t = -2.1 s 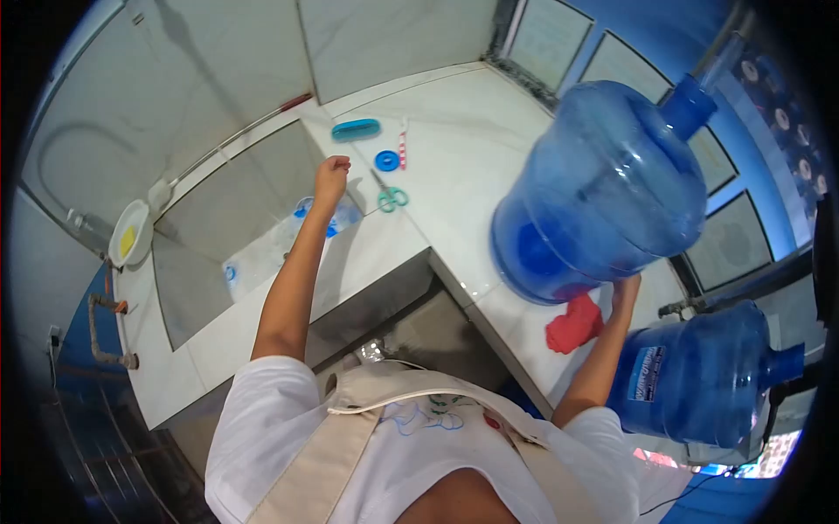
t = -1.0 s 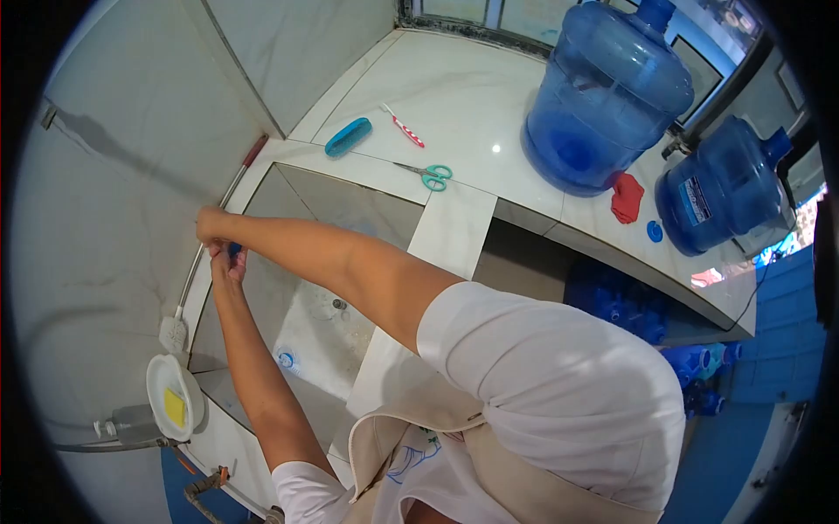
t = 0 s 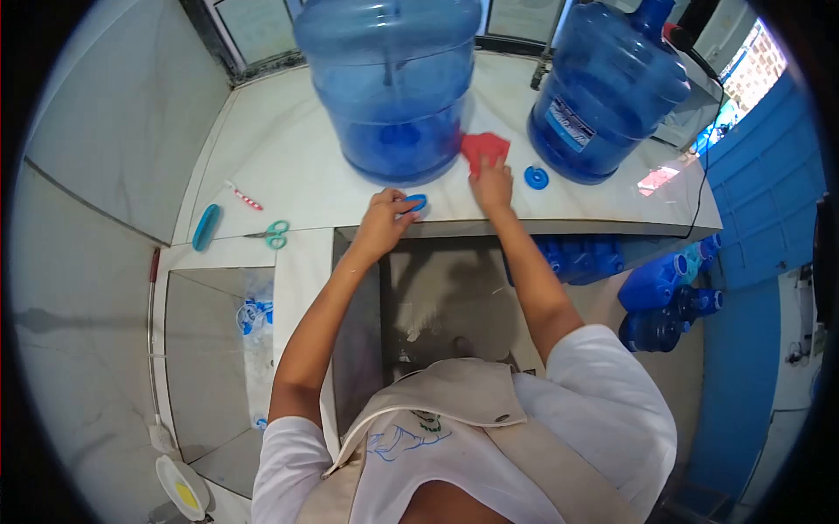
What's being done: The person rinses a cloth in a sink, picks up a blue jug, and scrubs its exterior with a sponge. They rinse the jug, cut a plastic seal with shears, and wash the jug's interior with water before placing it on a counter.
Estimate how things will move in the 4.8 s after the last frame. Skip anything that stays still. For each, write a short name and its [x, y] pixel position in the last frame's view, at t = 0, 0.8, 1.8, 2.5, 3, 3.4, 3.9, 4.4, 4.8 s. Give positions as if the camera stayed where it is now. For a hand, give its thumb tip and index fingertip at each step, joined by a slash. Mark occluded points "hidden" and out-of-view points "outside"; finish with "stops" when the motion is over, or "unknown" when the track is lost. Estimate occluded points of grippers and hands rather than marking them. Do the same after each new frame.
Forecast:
round blue lid: [413, 204] [491, 170] stops
red cloth: [485, 151] [339, 386] [251, 479] outside outside stops
blue rectangular jug: hidden hidden outside outside outside outside outside outside [200, 500]
left hand: [417, 215]/[419, 201] [303, 395]/[322, 365] [231, 506]/[240, 504] outside outside outside outside unknown
right hand: [476, 177]/[486, 156] [374, 409]/[350, 405] [240, 492]/[255, 498] unknown

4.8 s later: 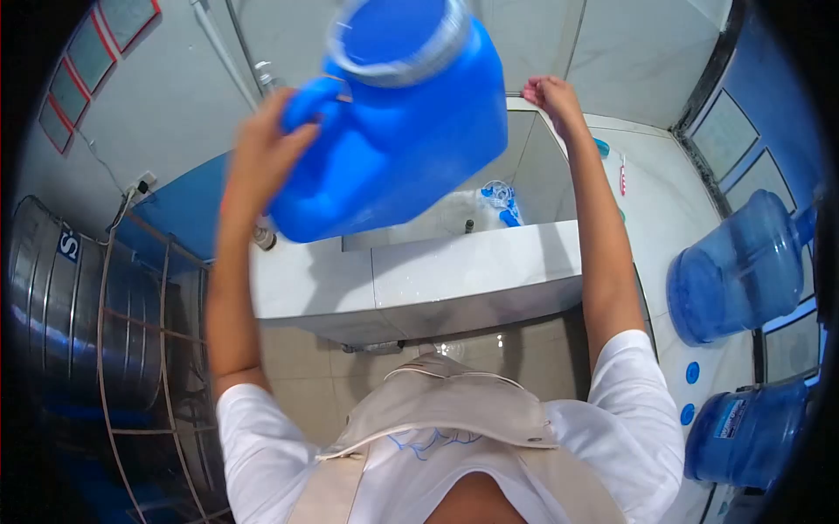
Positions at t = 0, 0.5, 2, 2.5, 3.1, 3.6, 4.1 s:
blue rectangular jug: [391, 134] [472, 175] [427, 197] [446, 193] [441, 192] [427, 190] [419, 207]
yellow sponge: [319, 126] [319, 126] [334, 119] [436, 102] [451, 107] [431, 187] [408, 168]
large clear plastic seal band: [404, 72] [501, 112] [380, 133] [436, 116] [445, 134] [405, 126] [385, 143]
left hand: [315, 125]/[307, 102] [474, 121]/[468, 112] [396, 162]/[388, 160] [439, 145]/[427, 148] [430, 159]/[412, 162] [397, 148]/[385, 165] [378, 166]/[373, 187]
right hand: [538, 81]/[527, 82] [480, 69]/[476, 73] [333, 110]/[330, 106] [438, 110]/[437, 99] [455, 112]/[454, 114] [434, 188]/[429, 176] [423, 172]/[421, 159]

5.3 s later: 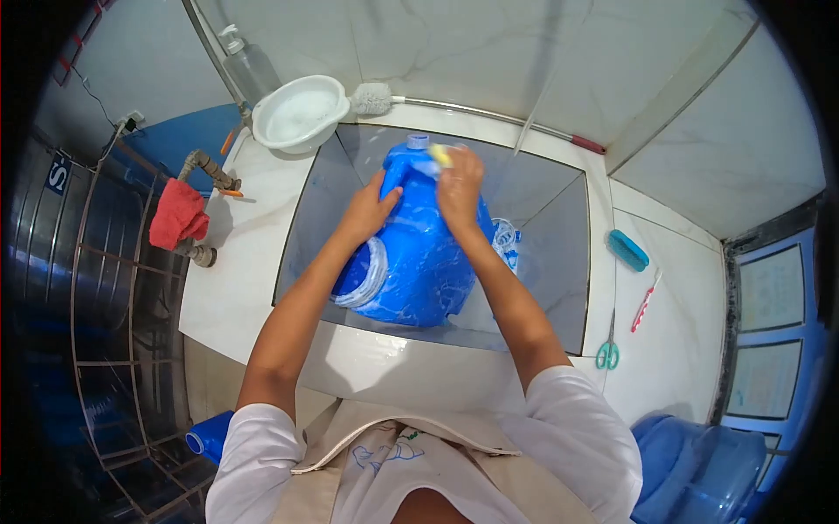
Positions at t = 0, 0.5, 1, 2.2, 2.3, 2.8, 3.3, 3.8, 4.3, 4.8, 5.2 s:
blue rectangular jug: [416, 242] [402, 246] [398, 234] [402, 244] [404, 243] [404, 242] [403, 242] [399, 241] [383, 249] [413, 235] [449, 231]
yellow sponge: [440, 156] [411, 163] [457, 171] [470, 302] [475, 299] [464, 310] [475, 289] [416, 195] [391, 120] [299, 113] [299, 113]
small blue screw cap: [418, 141] [418, 148] [418, 155] hidden hidden hidden hidden [364, 149] [404, 147] [451, 147] [420, 156]
large clear plastic seal band: [374, 276] [347, 272] [335, 263] [377, 263] [387, 255] [382, 258] [381, 253] [375, 283] [346, 284] [366, 264] [409, 246]
left hand: [402, 189]/[392, 180] [390, 198]/[386, 180] [384, 203]/[383, 184] [350, 179]/[333, 170] [350, 176]/[334, 168] [350, 177]/[335, 167] [350, 174]/[335, 164] [365, 184]/[358, 183] [384, 197]/[377, 182] [424, 181]/[417, 167] [482, 175]/[476, 157]
right hand: [447, 167]/[450, 152] [437, 160]/[435, 157] [459, 169]/[448, 174] [474, 281]/[467, 287] [476, 281]/[469, 286] [470, 290]/[466, 292] [482, 288]/[478, 283] [420, 204]/[421, 190] [387, 132]/[385, 120] [501, 120]/[496, 125] [521, 127]/[514, 129]

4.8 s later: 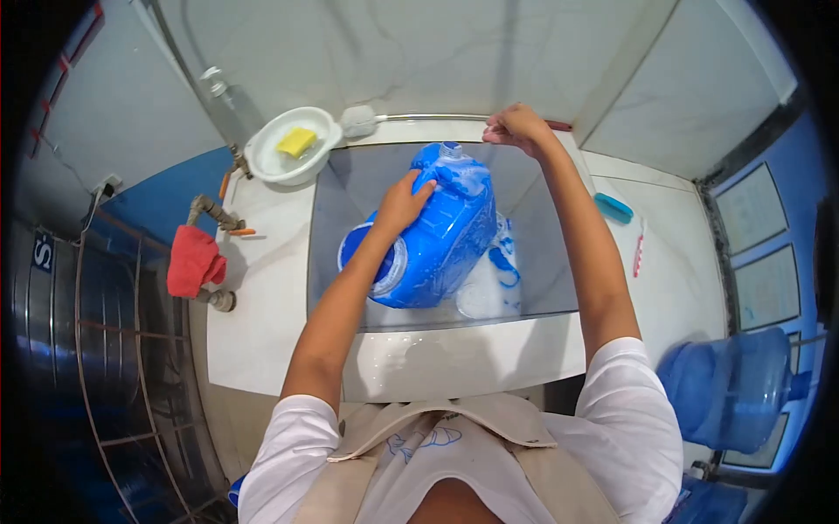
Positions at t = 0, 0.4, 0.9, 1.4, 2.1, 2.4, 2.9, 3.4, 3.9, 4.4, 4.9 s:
blue rectangular jug: [433, 233] [463, 223] [482, 228] [454, 234] [494, 219] [498, 214] [490, 219] [458, 236] [494, 221] [544, 270] [537, 285]
small blue screw cap: [450, 149] [426, 162] [395, 180] [398, 285] [426, 166] [447, 153] [416, 173] hidden hidden hidden hidden
large clear plastic seal band: [395, 269] [433, 245] [525, 193] [446, 179] [537, 175] [547, 172] [529, 167] [465, 192] [532, 167] [582, 258] [579, 286]
left hand: [434, 183]/[421, 174] [480, 169]/[471, 155] [485, 168]/[461, 159] [437, 203]/[422, 209] [509, 164]/[496, 155] [513, 157]/[513, 150] [491, 159]/[478, 151] [432, 206]/[413, 205] [497, 160]/[490, 150] [547, 271]/[556, 252] [494, 294]/[485, 283]
right hand: [489, 118]/[485, 123] [507, 121]/[502, 124] [503, 113]/[498, 117] [510, 109]/[504, 115] [497, 111]/[491, 116] [501, 112]/[496, 115] [503, 116]/[499, 117] [507, 117]/[501, 124] [491, 110]/[487, 111] [599, 215]/[600, 219] [619, 298]/[629, 296]

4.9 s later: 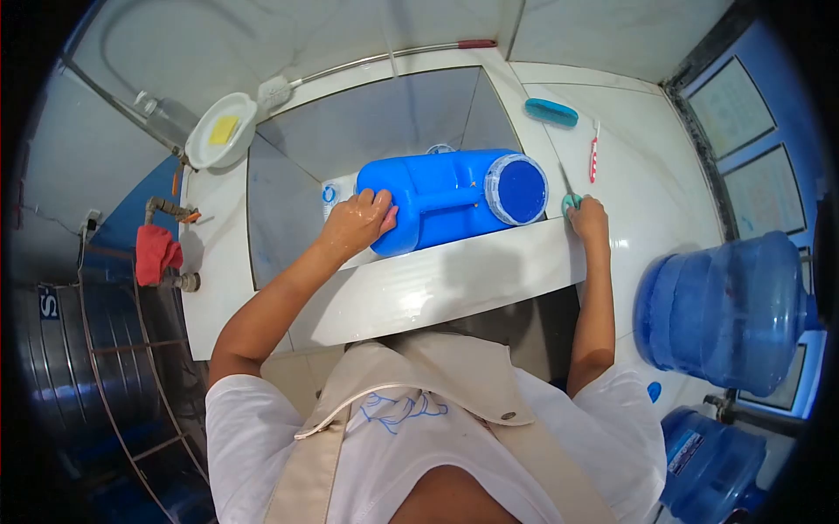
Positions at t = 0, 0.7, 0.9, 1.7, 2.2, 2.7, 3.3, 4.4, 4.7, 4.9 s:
teal-handled scissors: [570, 195] [418, 134] [421, 135] [422, 135] [424, 141] [434, 130] [439, 68] [421, 151] [418, 119] [406, 117]
small blue screw cap: hidden [380, 209] [376, 212] [377, 212] [379, 208] [349, 187] [419, 88] [396, 123] stops
small clear plastic seal: hidden hidden hidden hidden hidden [350, 185] [420, 90] [396, 119] [392, 121] [389, 124]
large clear plastic seal band: [493, 191] [476, 204] [469, 207] [470, 203] [474, 190] [477, 147] [483, 185] stops
left hand: [395, 216]/[383, 207] [388, 223]/[361, 203] [390, 212]/[361, 223] [386, 216]/[368, 212] [392, 216]/[375, 201] [347, 162]/[356, 182] [418, 72]/[423, 83] [397, 125]/[391, 113] [401, 132]/[397, 120] [406, 135]/[403, 122]
right hand: [569, 206]/[583, 204] [417, 147]/[428, 147] [421, 147]/[434, 149] [423, 146]/[436, 148] [420, 151]/[428, 155] [420, 131]/[421, 140] [432, 62]/[432, 81] [433, 130]/[415, 163] [412, 126]/[425, 118] [413, 134]/[423, 116]

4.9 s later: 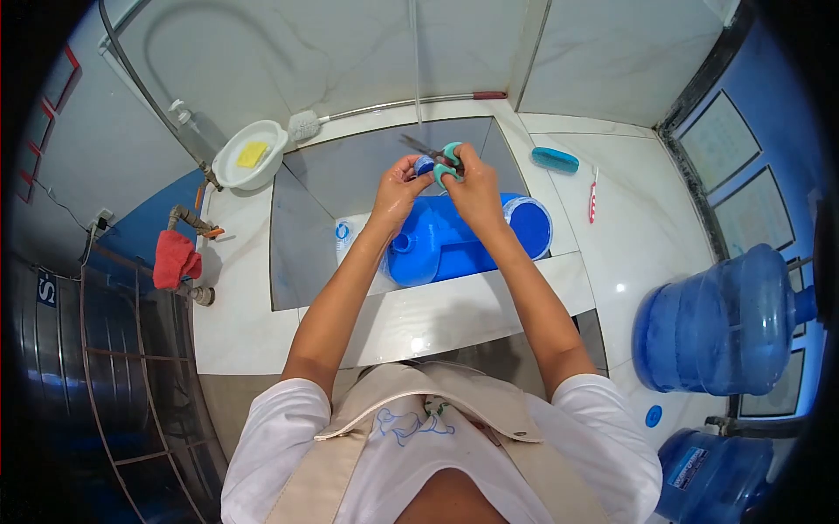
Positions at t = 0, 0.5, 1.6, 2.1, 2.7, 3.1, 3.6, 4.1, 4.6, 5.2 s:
blue rectangular jug: [459, 240] [459, 240] [459, 240] [459, 240] [459, 240] [459, 240] [454, 236] [437, 238] [398, 223] [376, 220]
teal-handled scissors: [439, 157] [432, 165] [451, 116] [480, 120] [503, 132] [542, 229] [537, 231] [488, 188] [498, 172] [527, 164]
small blue screw cap: [425, 166] [420, 175] [442, 168] [451, 154] [459, 170] [476, 225] [491, 286] stops
small clear plastic seal: [422, 162] hidden [435, 150] [468, 148] [492, 173] hidden hidden hidden hidden hidden
large clear plastic seal band: [509, 207] [509, 207] [509, 207] [509, 207] [509, 207] [509, 207] [502, 220] [468, 221] [448, 202] hidden
left hand: [436, 174]/[433, 162] [427, 180]/[431, 167] [439, 163]/[443, 145] [444, 149]/[450, 142] [473, 172]/[472, 166] [501, 294]/[509, 275] [494, 240]/[466, 240] [468, 242]/[442, 239] [408, 218]/[387, 218] [334, 199]/[329, 220]
right hand: [444, 173]/[453, 158] [443, 175]/[448, 160] [451, 128]/[461, 120] [484, 132]/[495, 124] [508, 145]/[518, 136] [544, 222]/[538, 247] [544, 223]/[533, 250] [501, 202]/[502, 185] [507, 181]/[510, 169] [531, 170]/[536, 158]

